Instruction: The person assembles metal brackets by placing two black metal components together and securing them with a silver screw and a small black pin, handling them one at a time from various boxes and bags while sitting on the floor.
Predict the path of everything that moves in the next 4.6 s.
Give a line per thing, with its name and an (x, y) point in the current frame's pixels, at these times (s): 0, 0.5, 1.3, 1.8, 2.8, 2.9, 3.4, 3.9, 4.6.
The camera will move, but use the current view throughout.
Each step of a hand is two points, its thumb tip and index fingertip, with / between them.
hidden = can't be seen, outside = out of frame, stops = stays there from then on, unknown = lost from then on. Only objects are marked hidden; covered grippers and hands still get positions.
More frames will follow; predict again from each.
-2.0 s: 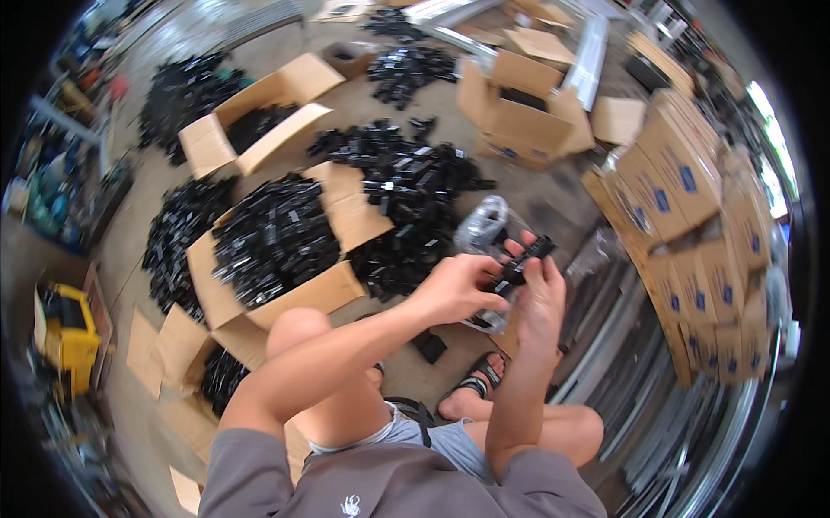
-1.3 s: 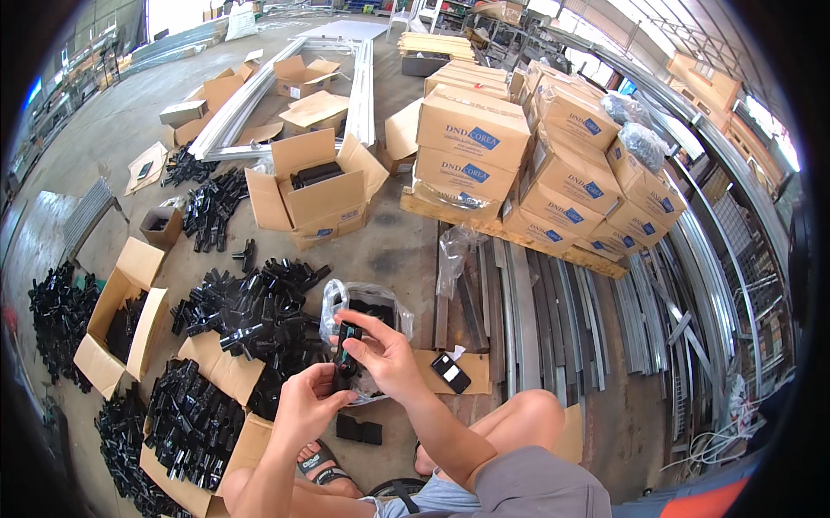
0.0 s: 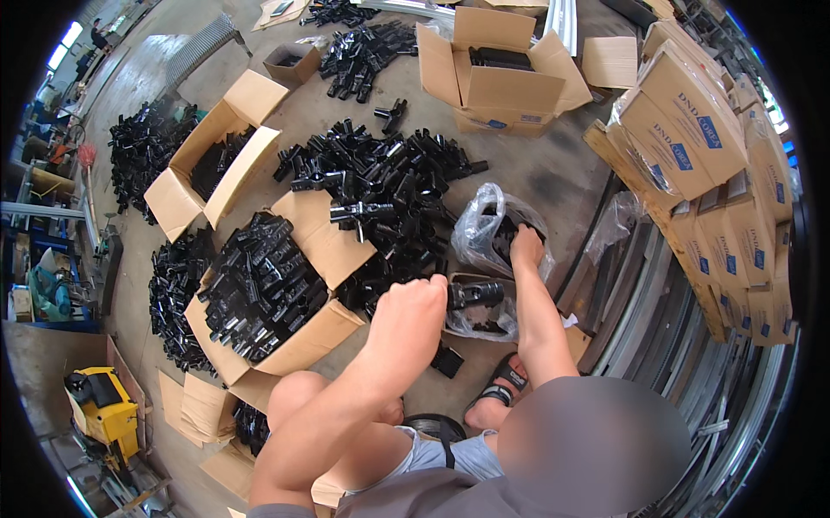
black metal bracket assembly: (463, 295) (474, 293) (477, 278) (430, 272) (431, 256) (442, 236) (450, 239) (454, 243) (456, 250)
left hand: (423, 309)/(432, 298) (442, 310)/(443, 292) (437, 290)/(438, 287) (394, 287)/(399, 268) (415, 310)/(416, 227) (427, 313)/(409, 220) (454, 301)/(434, 212) (460, 303)/(439, 213) (456, 315)/(434, 222)
right hand: (521, 234)/(521, 231) (517, 229)/(517, 226) (518, 244)/(517, 235) (455, 267)/(457, 255) (508, 242)/(502, 249) (484, 296)/(489, 294) (483, 315)/(487, 305) (478, 313)/(484, 305) (504, 237)/(507, 222)

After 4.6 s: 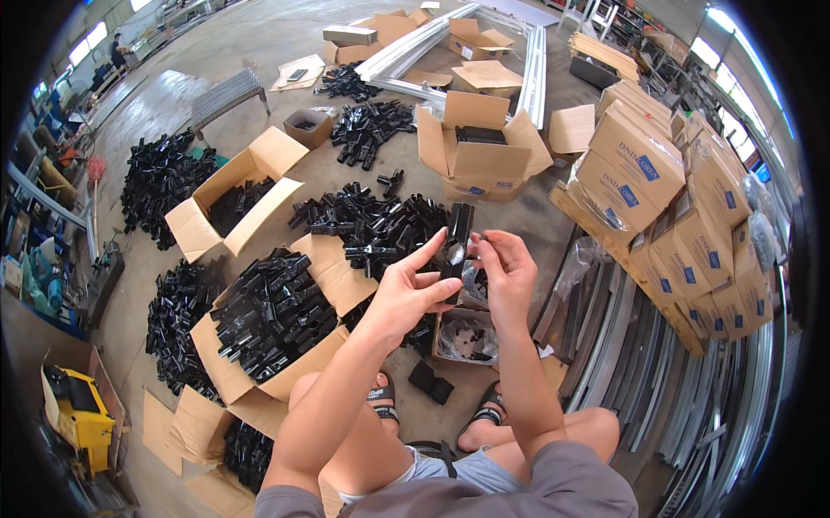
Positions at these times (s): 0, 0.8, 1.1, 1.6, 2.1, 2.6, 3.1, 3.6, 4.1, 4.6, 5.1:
black metal bracket assembly: (455, 246) (458, 247) (464, 252) (467, 256) (468, 260) (468, 265) (455, 269) (439, 276) (455, 281) stops
left hand: (458, 282)/(440, 234) (461, 288)/(445, 231) (463, 293)/(451, 235) (465, 297)/(455, 238) (463, 300)/(457, 240) (454, 305)/(459, 247) (440, 258)/(447, 269) (450, 276)/(456, 268) (455, 300)/(445, 282) (441, 312)/(438, 291) (430, 305)/(431, 281)
right hand: (484, 244)/(486, 236) (477, 243)/(479, 233) (483, 239)/(477, 249) (490, 248)/(488, 249) (490, 243)/(479, 266) (498, 241)/(483, 249) (452, 292)/(471, 269) (483, 256)/(471, 237) (472, 275)/(468, 257) (500, 259)/(489, 252) (491, 289)/(494, 286)

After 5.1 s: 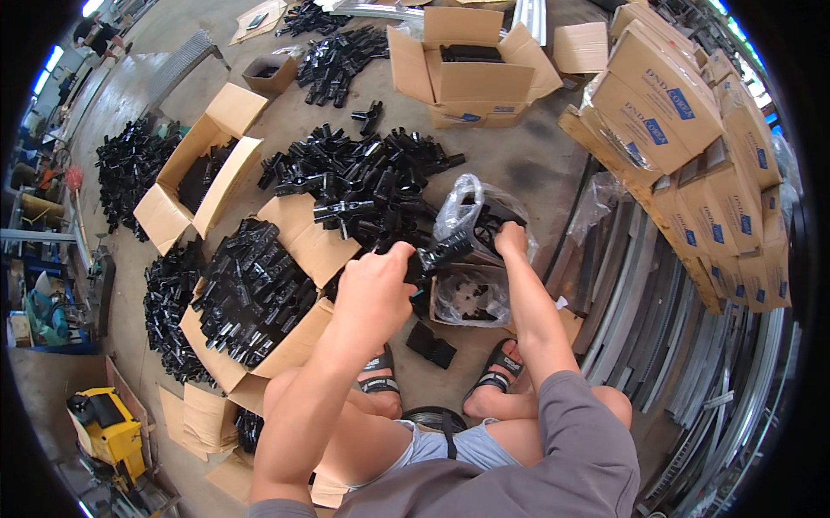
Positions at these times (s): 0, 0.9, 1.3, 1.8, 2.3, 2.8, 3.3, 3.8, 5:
black metal bracket assembly: (434, 256) (441, 247) (452, 249) (430, 268) (421, 277) (436, 265) (458, 249) (471, 250) (439, 306)
left hand: (409, 287)/(407, 257) (406, 276)/(406, 257) (401, 266)/(399, 249) (405, 288)/(402, 268) (393, 295)/(393, 277) (413, 282)/(413, 257) (421, 290)/(442, 239) (445, 309)/(454, 232) (410, 365)/(424, 260)
right hand: (495, 234)/(499, 230) (499, 239)/(501, 234) (490, 215)/(488, 211) (450, 261)/(448, 255) (436, 276)/(432, 271) (442, 273)/(440, 269) (498, 218)/(496, 192) (510, 209)/(489, 195) (499, 261)/(467, 224)

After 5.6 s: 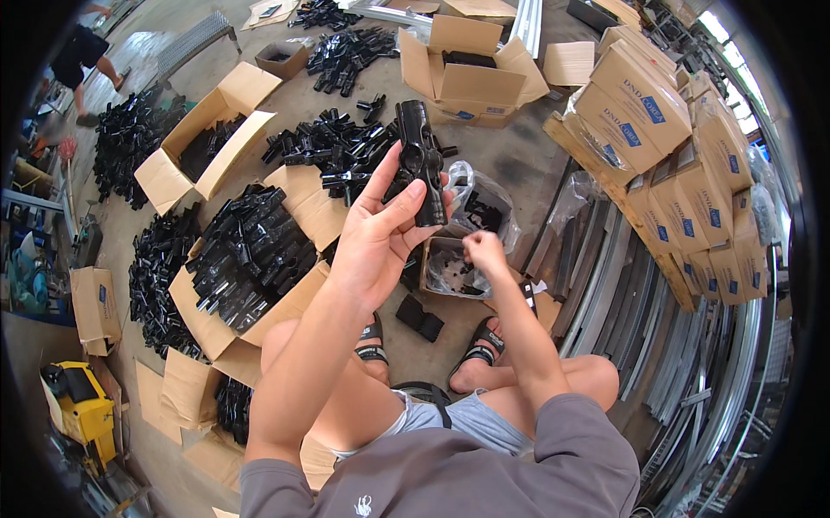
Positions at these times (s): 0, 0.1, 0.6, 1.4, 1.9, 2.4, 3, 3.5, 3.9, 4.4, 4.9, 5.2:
black metal bracket assembly: (421, 162) (405, 163) (429, 164) (456, 188) (461, 188) (471, 194) (484, 192) (482, 188) (490, 194) (475, 209) (468, 205) (479, 211)
left hand: (408, 184)/(397, 146) (401, 182)/(386, 152) (430, 183)/(409, 150) (460, 227)/(438, 161) (461, 234)/(444, 164) (466, 234)/(455, 170) (477, 238)/(466, 167) (478, 239)/(463, 165) (481, 244)/(468, 172) (477, 249)/(461, 178) (472, 248)/(458, 179) (477, 252)/(467, 185)
right hand: (460, 239)/(462, 242) (451, 260)/(455, 261) (445, 265)/(454, 267) (475, 177)/(479, 162) (480, 183)/(482, 168) (498, 181)/(494, 179) (512, 174)/(502, 176) (516, 168)/(505, 168) (520, 174)/(507, 171) (521, 183)/(494, 212) (503, 190)/(497, 193) (519, 188)/(502, 201)

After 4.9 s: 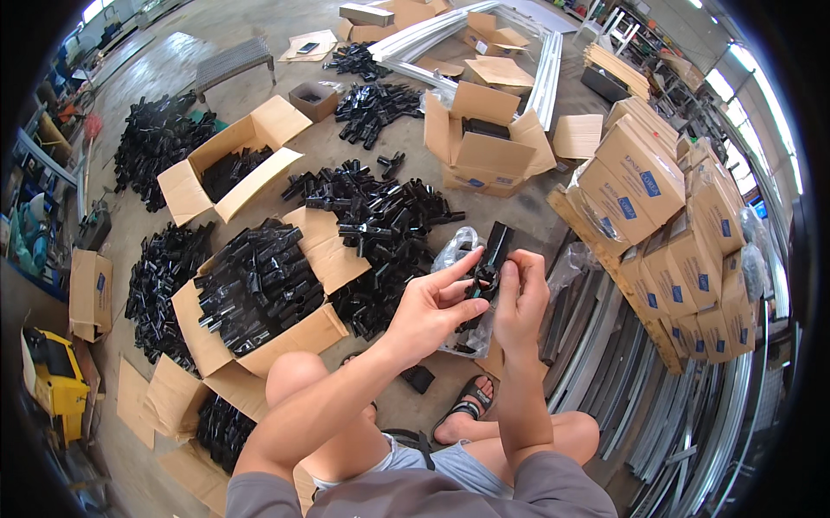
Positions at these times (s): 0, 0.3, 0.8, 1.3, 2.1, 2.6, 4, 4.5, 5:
black metal bracket assembly: (486, 271) (495, 277) (495, 276) (506, 289) (220, 379) (216, 406) hidden hidden hidden
pair of black metal bracket halves: (416, 379) (416, 379) (416, 379) (416, 379) (416, 379) (416, 379) (409, 370) (382, 351) (480, 296)
left hand: (485, 307)/(481, 247) (489, 311)/(488, 253) (489, 315)/(489, 255) (495, 321)/(499, 262) (234, 403)/(216, 379) (227, 419)/(221, 407) (231, 392)/(229, 381) (379, 345)/(373, 309) (449, 312)/(442, 280)
right hand: (517, 261)/(512, 263) (531, 261)/(515, 270) (523, 261)/(510, 268) (543, 273)/(519, 283) (507, 271)/(495, 285) (481, 281)/(471, 296) (414, 365)/(420, 361) (383, 333)/(382, 333) (482, 294)/(473, 297)

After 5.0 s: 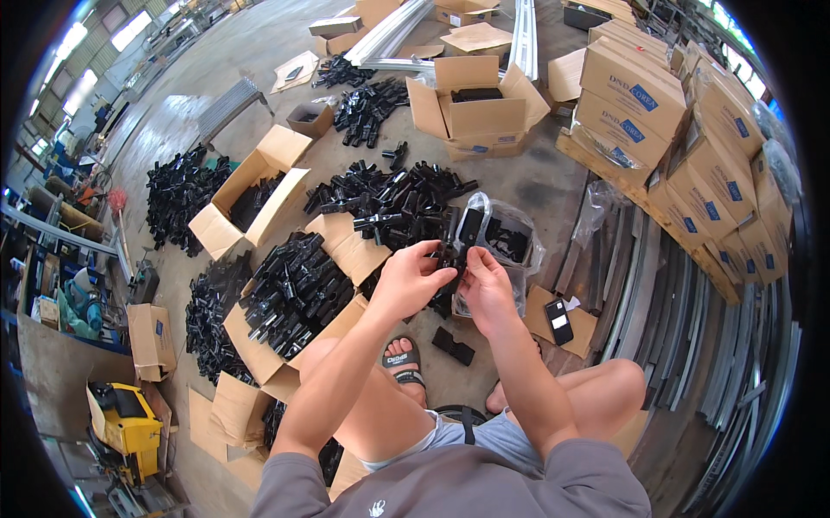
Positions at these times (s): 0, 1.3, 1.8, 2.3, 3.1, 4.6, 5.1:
pair of black metal bracket halves: (459, 246) (464, 252) (470, 252) (471, 256) (465, 266) (444, 247) (420, 240)
left hand: (447, 271)/(437, 243) (467, 282)/(463, 256) (466, 293)/(464, 266) (467, 296)/(464, 271) (466, 312)/(464, 291) (436, 286)/(431, 271) (407, 273)/(406, 269)
right hand: (474, 247)/(467, 251) (472, 251)/(458, 239) (474, 255)/(471, 238) (473, 258)/(471, 246) (474, 259)/(471, 249) (491, 231)/(500, 233) (489, 216)/(491, 208)

